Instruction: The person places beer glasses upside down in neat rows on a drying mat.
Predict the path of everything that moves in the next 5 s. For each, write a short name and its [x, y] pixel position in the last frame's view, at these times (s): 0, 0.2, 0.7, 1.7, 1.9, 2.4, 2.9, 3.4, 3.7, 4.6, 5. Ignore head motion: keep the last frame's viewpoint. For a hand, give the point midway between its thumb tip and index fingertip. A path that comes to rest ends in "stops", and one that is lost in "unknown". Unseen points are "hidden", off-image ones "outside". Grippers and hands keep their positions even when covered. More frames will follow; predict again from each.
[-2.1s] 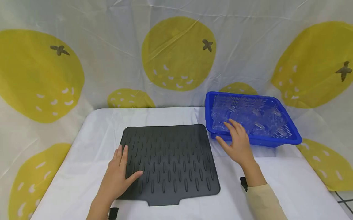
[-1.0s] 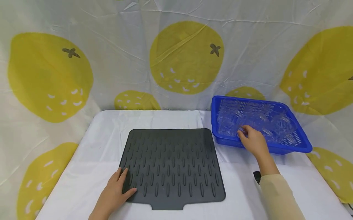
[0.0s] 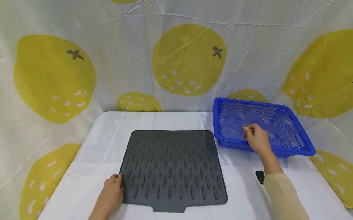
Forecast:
clear beer glass with handle: [231, 125] [233, 124] [239, 115] [223, 114] [217, 116] [205, 121] [194, 125] [186, 130] [182, 132] [176, 135] [174, 136]
left hand: [124, 183] [124, 183] [124, 183] [124, 184] [124, 184] [124, 184] [124, 184] [124, 184] [123, 184] [126, 181] [155, 146]
right hand: [250, 128] [253, 124] [258, 118] [245, 118] [238, 120] [225, 124] [215, 128] [206, 132] [201, 132] [195, 136] [192, 138]

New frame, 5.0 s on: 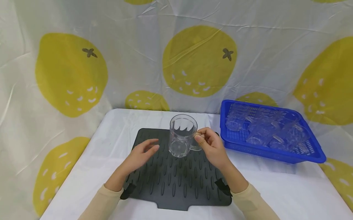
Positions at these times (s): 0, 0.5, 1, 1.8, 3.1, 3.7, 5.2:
clear beer glass with handle: [182, 136] [185, 137] [180, 136] [174, 149] [167, 153] [159, 147] [147, 131]
left hand: [162, 145] [186, 148] [184, 139] [179, 134] [169, 134] [160, 136] [144, 123]
right hand: [200, 138] [201, 139] [199, 143] [191, 159] [189, 141] [179, 139] [163, 128]

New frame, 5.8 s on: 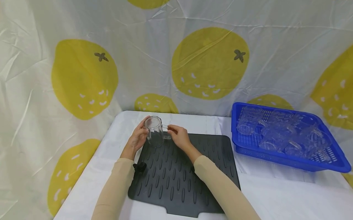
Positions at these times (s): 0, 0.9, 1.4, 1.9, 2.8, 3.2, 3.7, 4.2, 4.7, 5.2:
left hand: [152, 124] [150, 125] [145, 132] [145, 144] [161, 172] [162, 177] [161, 182] [160, 183] unknown
right hand: [171, 129] [173, 128] [192, 127] [201, 134] [244, 131] [282, 133] [309, 143] [300, 140] [297, 140] [294, 143]

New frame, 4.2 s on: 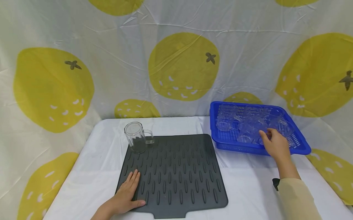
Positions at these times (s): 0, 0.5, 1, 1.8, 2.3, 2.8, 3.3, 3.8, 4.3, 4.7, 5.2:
clear beer glass with handle: [248, 130] [248, 130] [249, 130] [251, 131] [257, 131] [254, 123] [244, 122] [224, 123] [208, 127] [193, 134] [182, 141]
right hand: [270, 130] [267, 131] [265, 134] [267, 133] [274, 131] [271, 123] [263, 119] [243, 121] [228, 125] [212, 131] [200, 138]

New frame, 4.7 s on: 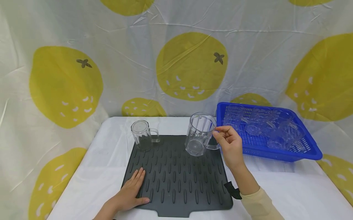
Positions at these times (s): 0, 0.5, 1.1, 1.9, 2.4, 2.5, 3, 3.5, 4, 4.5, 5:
clear beer glass with handle: [199, 134] [188, 141] [184, 143] [181, 147] [177, 155] [176, 157] [177, 161] [178, 164] [178, 164] [177, 165] [176, 159]
right hand: [219, 132] [206, 138] [201, 141] [199, 146] [196, 154] [196, 156] [195, 161] [195, 155] [203, 149] [205, 147] [205, 147]

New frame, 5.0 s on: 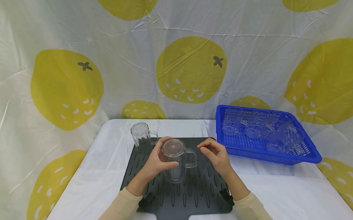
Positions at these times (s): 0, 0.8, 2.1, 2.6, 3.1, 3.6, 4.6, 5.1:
clear beer glass with handle: [175, 161] [176, 158] [172, 144] [169, 140] stops
left hand: [179, 150] [180, 151] [176, 137] [174, 132] [172, 132] [173, 133] [164, 138] [156, 155]
right hand: [204, 149] [194, 147] [186, 139] [183, 135] [182, 134] [183, 135] [188, 133] [197, 136]

